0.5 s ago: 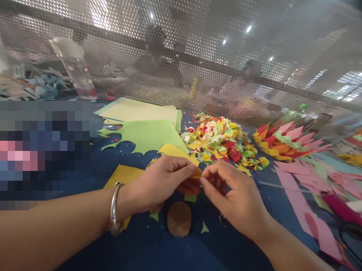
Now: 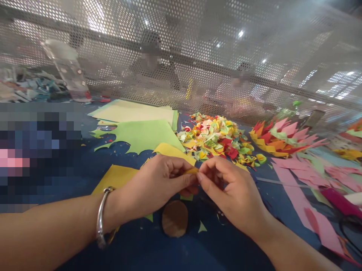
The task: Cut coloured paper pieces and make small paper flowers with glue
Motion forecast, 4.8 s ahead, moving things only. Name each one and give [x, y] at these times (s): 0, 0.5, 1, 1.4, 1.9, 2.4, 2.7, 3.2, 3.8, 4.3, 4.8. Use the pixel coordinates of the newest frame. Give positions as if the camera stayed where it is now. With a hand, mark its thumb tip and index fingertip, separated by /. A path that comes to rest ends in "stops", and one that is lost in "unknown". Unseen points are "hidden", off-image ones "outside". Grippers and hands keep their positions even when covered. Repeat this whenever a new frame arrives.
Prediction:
small yellow paper cutout: [193, 171] [193, 172] [194, 172] [195, 170] [192, 174] [192, 174] [192, 175] [194, 180] [194, 176] [195, 177] [194, 173]
left hand: [202, 178]/[200, 186] [201, 178]/[198, 187] [201, 174]/[198, 188] [198, 173]/[194, 189] [197, 183]/[196, 184] [200, 185]/[192, 192] [205, 190]/[186, 192] [202, 194]/[193, 196] [204, 183]/[194, 180] [195, 182]/[189, 175] [201, 181]/[187, 175]

